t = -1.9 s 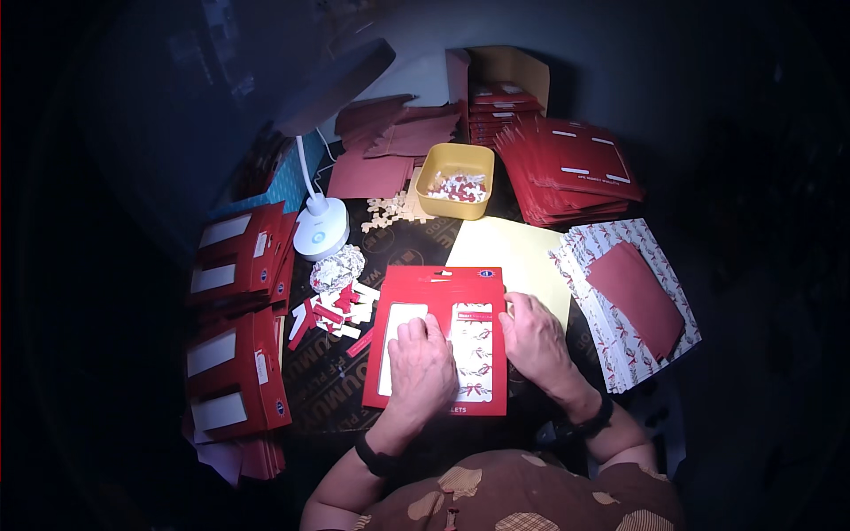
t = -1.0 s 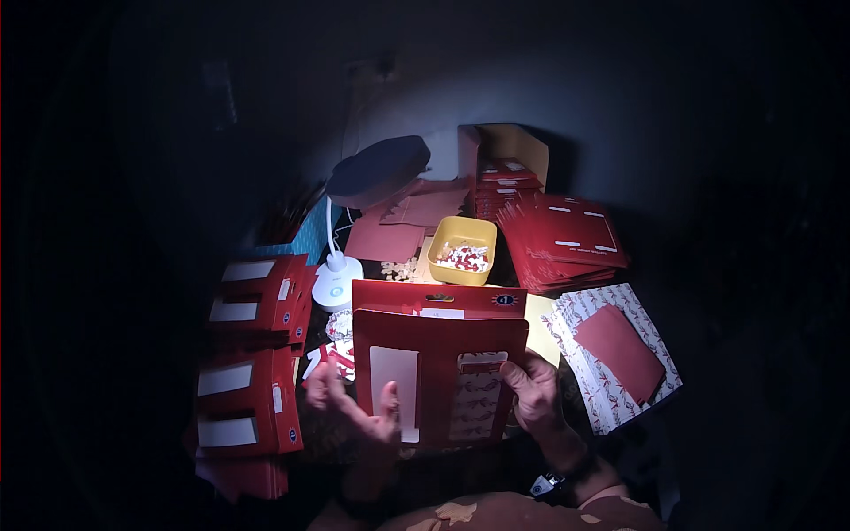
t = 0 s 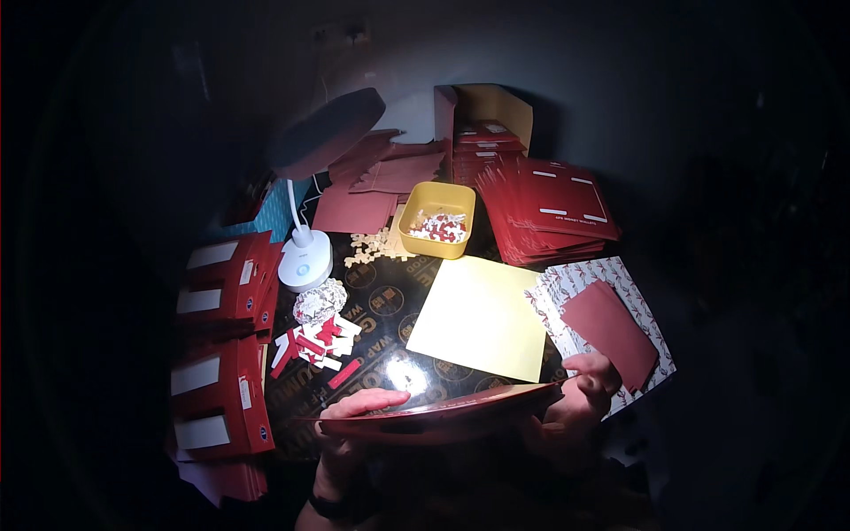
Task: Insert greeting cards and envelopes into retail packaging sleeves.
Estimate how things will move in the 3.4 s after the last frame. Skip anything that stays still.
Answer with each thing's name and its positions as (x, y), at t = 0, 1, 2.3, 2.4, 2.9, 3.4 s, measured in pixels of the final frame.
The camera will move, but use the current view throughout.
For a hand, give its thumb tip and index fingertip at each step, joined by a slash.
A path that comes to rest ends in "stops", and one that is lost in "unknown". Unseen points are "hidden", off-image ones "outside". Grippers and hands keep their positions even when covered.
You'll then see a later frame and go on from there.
red windowed packaging sleeve with cards: (436, 418) (435, 416) (432, 406) (431, 406) (416, 363) (419, 374)
left hand: (376, 427)/(388, 403) (392, 451)/(388, 418) (389, 444)/(388, 417) (376, 431)/(382, 410) (355, 385)/(368, 370) (353, 388)/(356, 359)
right hand: (513, 408)/(573, 376) (524, 432)/(506, 428) (529, 423)/(505, 410) (521, 415)/(499, 400) (522, 357)/(509, 322) (478, 350)/(464, 354)

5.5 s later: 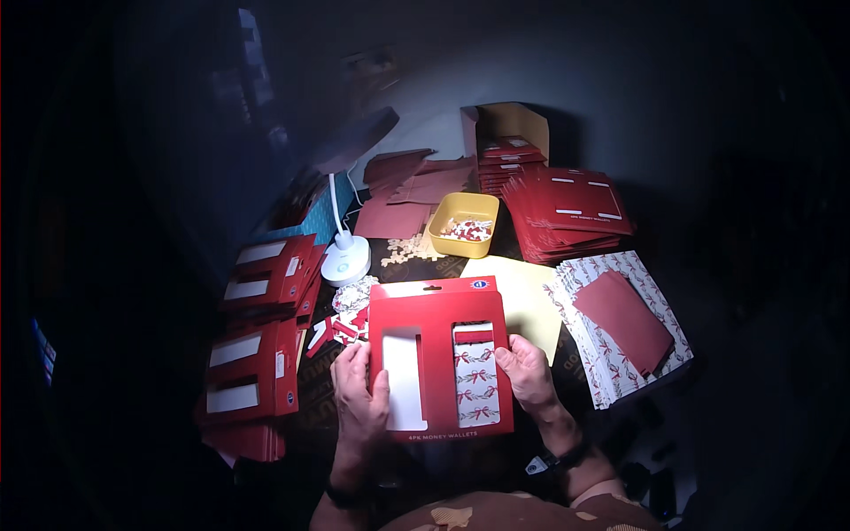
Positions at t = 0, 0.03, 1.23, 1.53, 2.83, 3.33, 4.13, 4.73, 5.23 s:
red windowed packaging sleeve with cards: (438, 358) (441, 358) (431, 351) (444, 395) (458, 393) (457, 384) (447, 385) (456, 393) (457, 389)
left hand: (379, 375)/(367, 348) (388, 376)/(373, 348) (427, 381)/(412, 363) (430, 418)/(421, 396) (450, 435)/(450, 412) (426, 434)/(420, 412) (403, 410)/(403, 382) (409, 412)/(408, 385) (409, 409)/(410, 384)
right hand: (495, 350)/(485, 345) (495, 349)/(485, 345) (500, 365)/(505, 347) (512, 379)/(512, 352) (523, 415)/(496, 391) (512, 407)/(516, 394) (525, 423)/(533, 423) (531, 429)/(527, 420) (530, 413)/(514, 397)

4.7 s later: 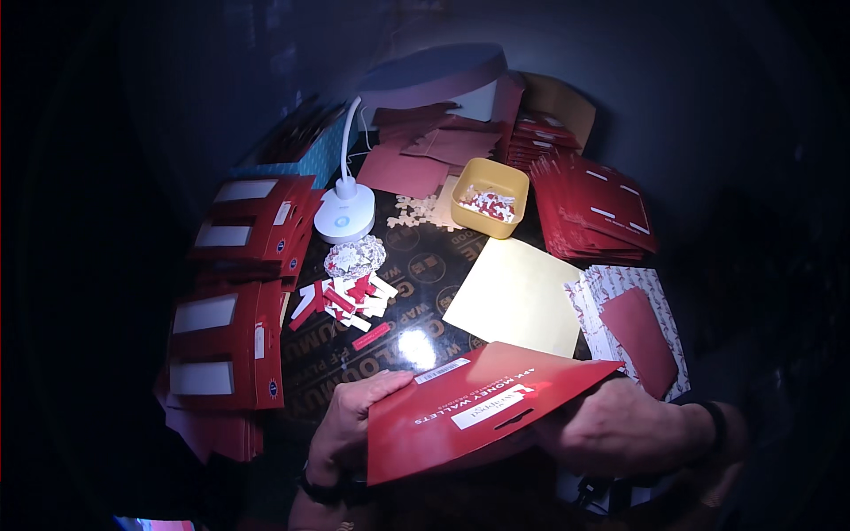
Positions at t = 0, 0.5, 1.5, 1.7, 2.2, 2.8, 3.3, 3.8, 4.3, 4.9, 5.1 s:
red windowed packaging sleeve with cards: (475, 404) (477, 399) (480, 410) (479, 408) (476, 403) (475, 397) (465, 364) (464, 363) (442, 321) (424, 348) (425, 347)
left hand: (409, 412)/(409, 379) (411, 410)/(412, 379) (413, 412)/(412, 383) (412, 413)/(411, 384) (412, 414)/(411, 383) (411, 412)/(412, 382) (401, 405)/(407, 386) (403, 411)/(408, 389) (400, 382)/(407, 373) (343, 353)/(332, 346) (391, 360)/(380, 341)
right hand: (563, 457)/(558, 446) (564, 441)/(547, 421) (566, 442)/(540, 419) (542, 430)/(529, 412) (554, 423)/(529, 411) (564, 422)/(550, 426) (553, 367)/(528, 339) (551, 374)/(513, 345) (576, 327)/(554, 295) (492, 410)/(494, 369) (478, 424)/(492, 375)

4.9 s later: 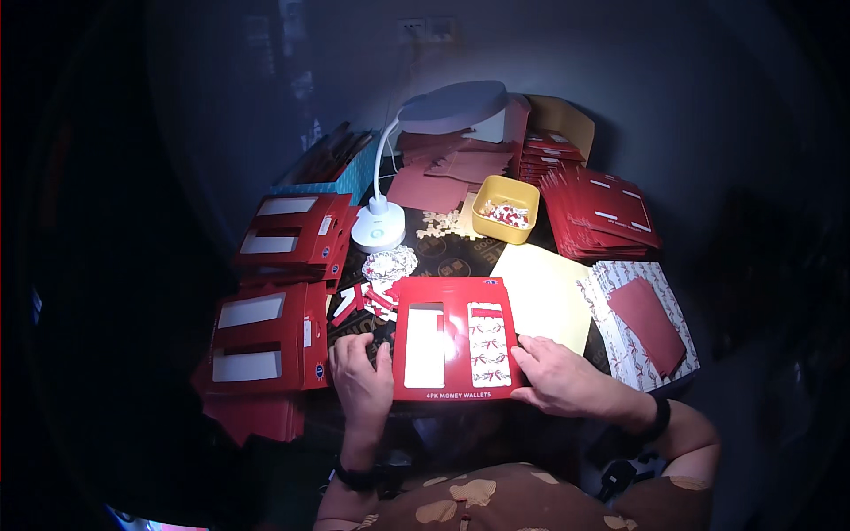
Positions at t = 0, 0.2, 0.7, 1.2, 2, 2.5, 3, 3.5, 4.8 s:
red windowed packaging sleeve with cards: (454, 337) (454, 338) (446, 339) (447, 339) (465, 349) (467, 348) (476, 348) (477, 346) (489, 344)
left hand: (381, 345)/(370, 340) (424, 350)/(414, 334) (444, 339)/(431, 329) (449, 339)/(432, 330) (473, 359)/(452, 333) (464, 350)/(448, 328) (467, 344)/(465, 333) (409, 316)/(404, 303) (445, 287)/(416, 282)
right hand: (515, 392)/(516, 354) (503, 408)/(514, 361) (490, 410)/(496, 374) (495, 402)/(497, 377) (490, 383)/(484, 359) (496, 379)/(492, 357) (498, 388)/(500, 355) (501, 422)/(504, 374) (505, 420)/(512, 372)

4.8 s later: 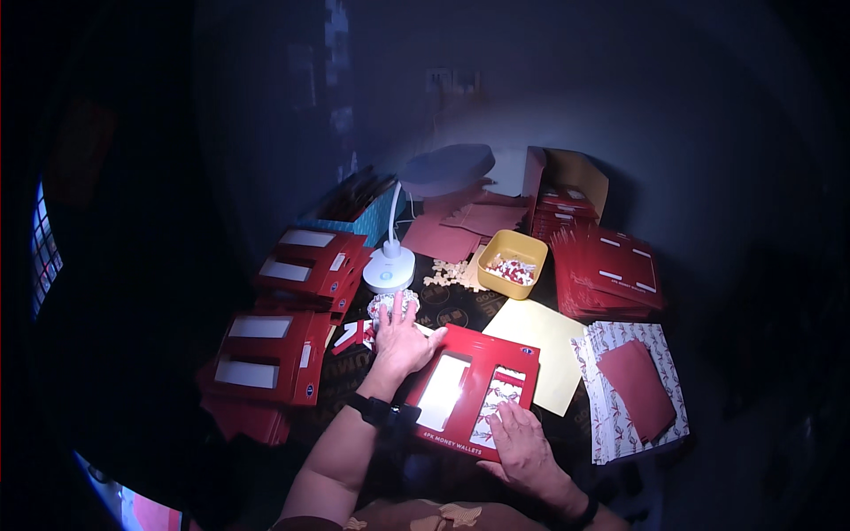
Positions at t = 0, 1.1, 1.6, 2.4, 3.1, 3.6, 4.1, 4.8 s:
left hand: (444, 332)/(419, 323) (427, 386)/(429, 372) (438, 420)/(451, 406) (451, 434)/(463, 413) (432, 411)/(436, 389) (460, 390)/(452, 399) (462, 391)/(453, 402) (458, 406)/(446, 392)
right hand: (482, 464)/(494, 419) (484, 459)/(491, 411) (495, 441)/(519, 402) (471, 436)/(472, 400) (513, 417)/(524, 389) (489, 434)/(505, 397) (485, 434)/(486, 403) (484, 435)/(479, 407)

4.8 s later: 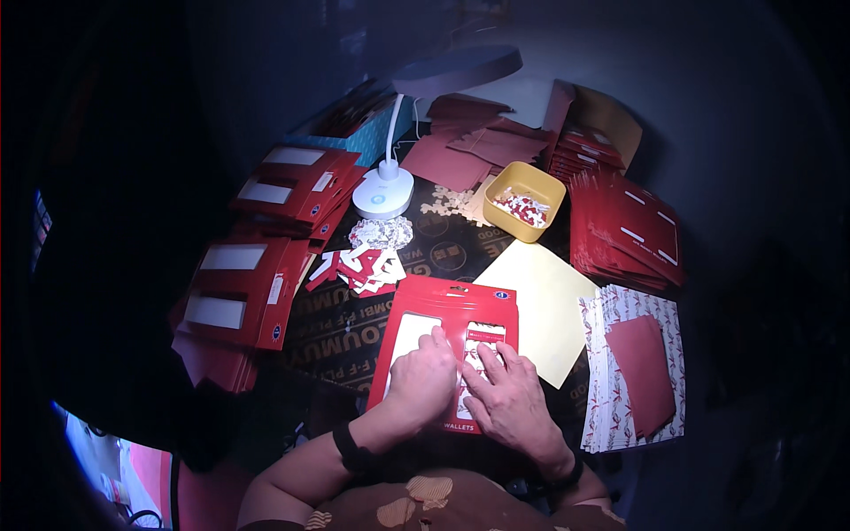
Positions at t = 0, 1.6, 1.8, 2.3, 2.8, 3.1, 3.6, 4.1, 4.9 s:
red windowed packaging sleeve with cards: (449, 352) (451, 353) (453, 350) (455, 349) (449, 350) (446, 356) (450, 351) (466, 335) (469, 321)
left hand: (444, 359)/(433, 340) (447, 426)/(451, 390) (444, 422)/(448, 388) (441, 425)/(449, 390) (440, 426)/(450, 387) (438, 429)/(444, 392) (444, 423)/(447, 386) (456, 407)/(462, 369) (479, 399)/(476, 348)
right hand: (469, 398)/(467, 364) (471, 389)/(476, 372) (532, 400)/(539, 381) (624, 405)/(655, 384) (542, 388)/(549, 367) (543, 361)/(544, 352) (535, 356)/(543, 352) (530, 358)/(542, 351) (539, 358)/(548, 350)

